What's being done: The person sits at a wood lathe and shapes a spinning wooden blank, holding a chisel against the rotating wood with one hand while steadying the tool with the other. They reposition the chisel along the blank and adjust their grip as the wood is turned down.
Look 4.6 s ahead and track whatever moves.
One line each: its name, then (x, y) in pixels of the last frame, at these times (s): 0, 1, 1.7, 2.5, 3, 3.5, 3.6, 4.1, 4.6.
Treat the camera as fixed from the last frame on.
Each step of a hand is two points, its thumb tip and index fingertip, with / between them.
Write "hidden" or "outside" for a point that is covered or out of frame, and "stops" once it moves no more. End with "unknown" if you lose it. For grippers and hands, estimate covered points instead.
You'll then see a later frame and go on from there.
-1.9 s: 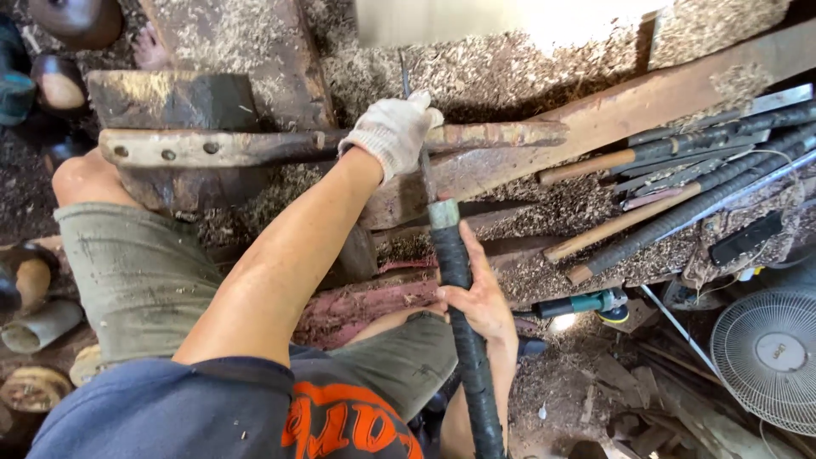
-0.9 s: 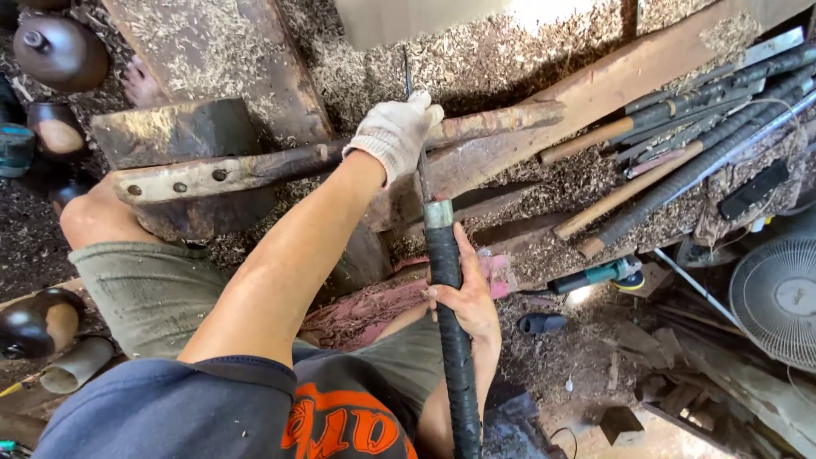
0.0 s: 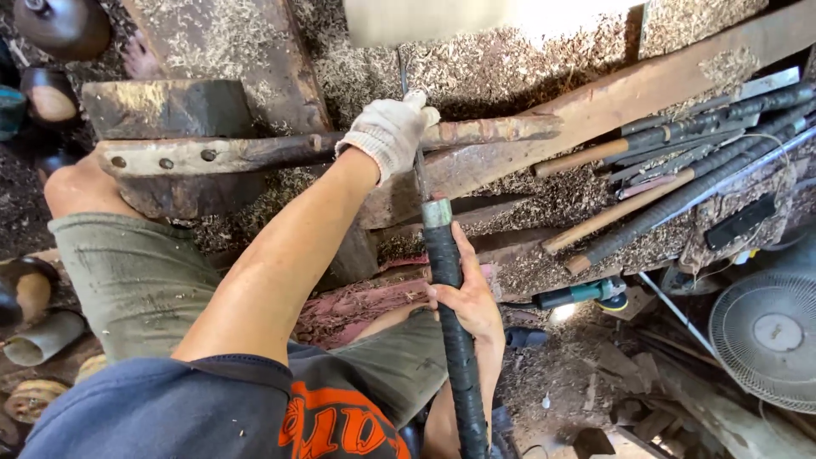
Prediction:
long turning chisel with black-wrapped handle: (445, 261) (448, 261) (419, 268) (434, 264) (452, 255) (462, 252) (460, 252) (437, 259) (430, 263)
left hand: (426, 123)/(419, 113) (403, 146)/(415, 128) (394, 140)/(410, 121) (398, 137)/(419, 119) (400, 138)/(411, 120) stops
right hand: (430, 292)/(457, 226) (433, 295)/(456, 222) (401, 295)/(434, 232) (416, 293)/(445, 227) (439, 288)/(459, 218) (452, 287)/(466, 215) (447, 288)/(463, 217) (420, 291)/(451, 226) (412, 290)/(445, 221)

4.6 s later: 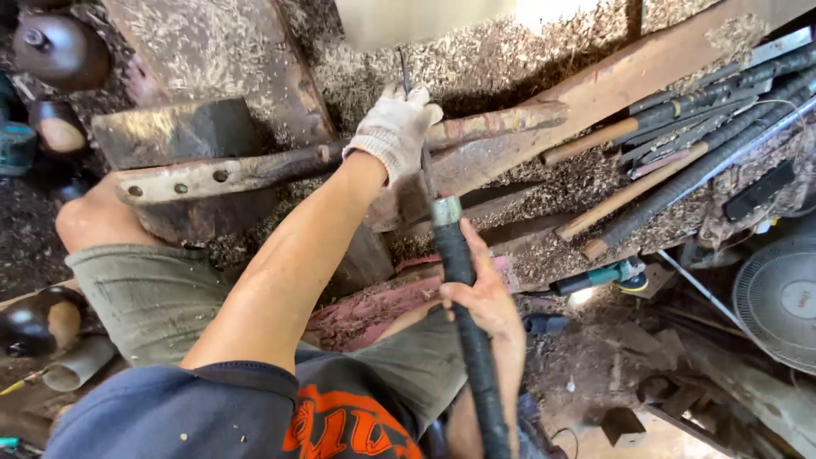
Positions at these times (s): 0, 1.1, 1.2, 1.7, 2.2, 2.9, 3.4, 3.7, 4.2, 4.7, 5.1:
long turning chisel with black-wrapped handle: (456, 260) (453, 258) (454, 257) (467, 253) (472, 247) (450, 256) (442, 258) (443, 257) (457, 254) (475, 248) (484, 246)
left hand: (413, 144)/(424, 126) (410, 131)/(419, 120) (407, 138)/(417, 122) (403, 139)/(413, 127) (404, 138)/(408, 121) (391, 148)/(405, 126) (403, 143)/(414, 120) (395, 138)/(407, 121) (395, 141)/(407, 122) (404, 142)/(410, 125) (409, 149)/(410, 127)
right hand: (442, 288)/(467, 216) (440, 288)/(461, 219) (443, 288)/(462, 218) (457, 285)/(471, 213) (467, 283)/(474, 211) (437, 289)/(459, 222) (426, 288)/(453, 222) (428, 286)/(454, 221) (447, 287)/(466, 219) (467, 284)/(478, 213) (476, 281)/(483, 209)

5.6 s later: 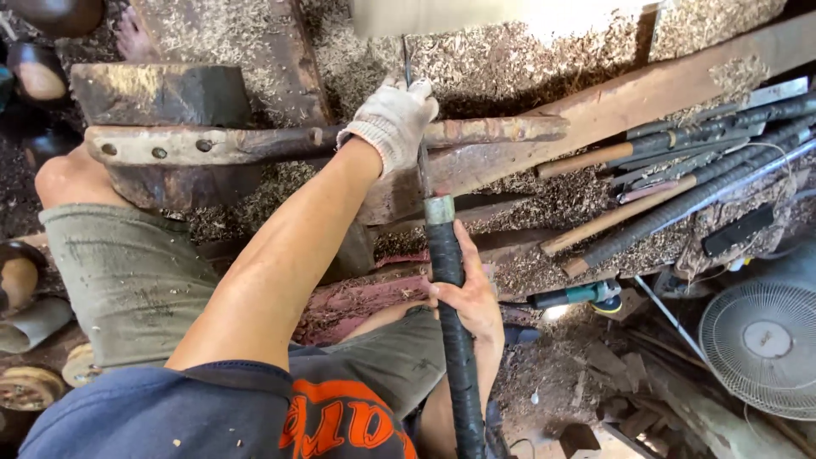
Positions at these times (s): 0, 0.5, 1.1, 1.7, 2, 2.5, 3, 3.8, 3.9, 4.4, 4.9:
long turning chisel with black-wrapped handle: (446, 259) (434, 261) (440, 261) (462, 252) (471, 244) (483, 245) (460, 252) (441, 257) (442, 257) (455, 251) (475, 245)
right hand: (431, 291)/(460, 226) (416, 290)/(450, 226) (424, 290)/(453, 226) (450, 284)/(468, 216) (462, 279)/(477, 209) (471, 280)/(484, 207) (446, 285)/(469, 217) (425, 287)/(458, 224) (427, 287)/(457, 224) (441, 283)/(466, 217) (462, 277)/(480, 208)

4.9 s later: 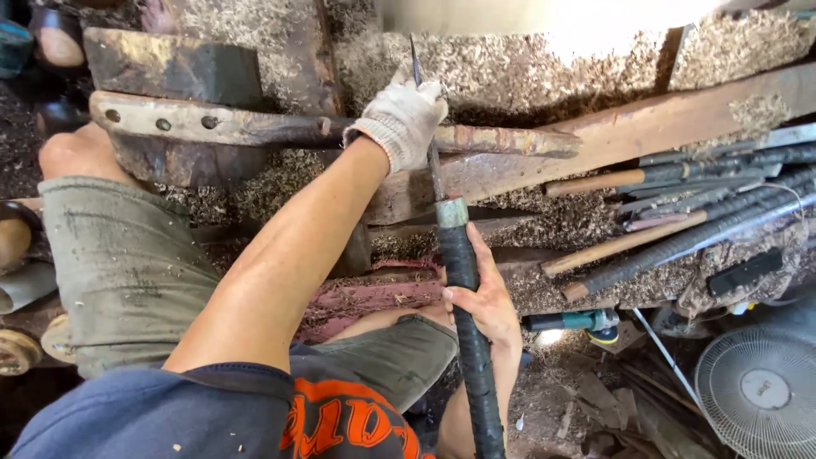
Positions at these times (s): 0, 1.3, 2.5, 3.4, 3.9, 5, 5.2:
long turning chisel with black-wrapped handle: (460, 260) (404, 267) (438, 262) (446, 261) (424, 266) (413, 265) (420, 264)
left hand: (409, 147)/(418, 124) (394, 134)/(421, 106) (395, 135)/(401, 125) (399, 146)/(402, 126) (391, 137)/(404, 124) stops
right hand: (443, 293)/(471, 223) (377, 296)/(426, 236) (421, 297)/(449, 230) (430, 297)/(454, 227) (406, 299)/(441, 235) (393, 300)/(430, 238) (403, 298)/(437, 235)

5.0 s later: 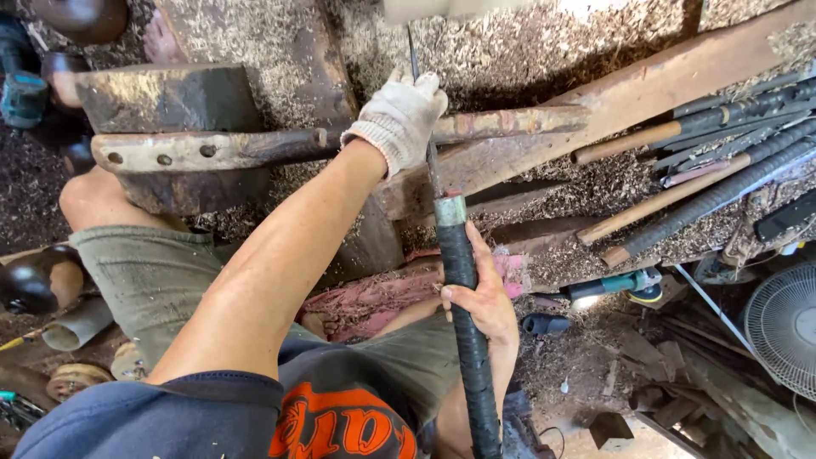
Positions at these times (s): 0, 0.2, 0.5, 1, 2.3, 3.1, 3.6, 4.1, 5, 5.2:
long turning chisel with black-wrapped handle: (458, 258) (465, 255) (477, 252) (495, 247) (445, 262) (476, 254) (485, 248) (490, 245) (463, 257) (454, 257)
right hand: (444, 296)/(470, 228) (454, 292)/(476, 224) (466, 288)/(483, 220) (484, 287)/(496, 213) (428, 296)/(462, 230) (464, 290)/(483, 221) (477, 284)/(493, 214) (481, 285)/(495, 216) (449, 291)/(475, 225) (439, 292)/(470, 228)

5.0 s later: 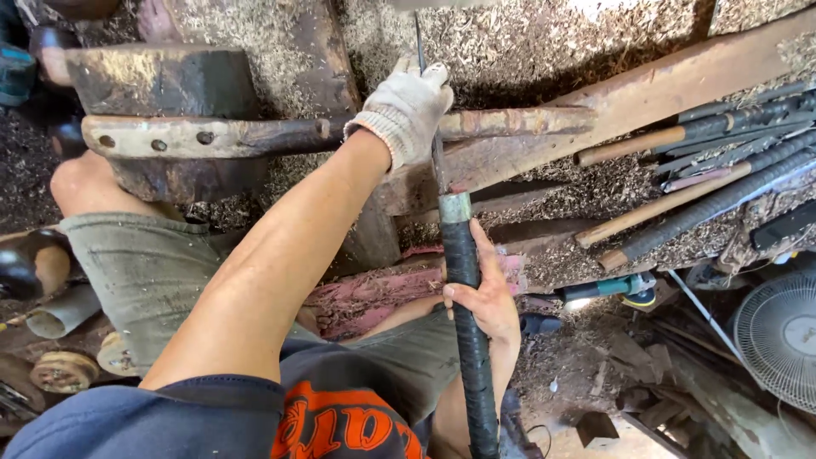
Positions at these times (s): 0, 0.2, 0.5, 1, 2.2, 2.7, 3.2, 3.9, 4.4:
long turning chisel with black-wrapped handle: (462, 255) (453, 255) (443, 255) (441, 254) (488, 237) (495, 230) (521, 306) (521, 304) (538, 295)
left hand: (422, 125)/(431, 106) (417, 125)/(433, 107) (410, 121)/(432, 99) (416, 123)/(438, 98) (423, 125)/(424, 107) (422, 113)/(450, 84) outside outside (374, 113)/(380, 80)
right hand: (446, 289)/(475, 223) (436, 290)/(469, 226) (423, 290)/(462, 225) (424, 288)/(463, 223) (478, 277)/(494, 207) (483, 272)/(506, 203) (507, 329)/(543, 279) (506, 322)/(538, 274) (519, 293)/(545, 255)

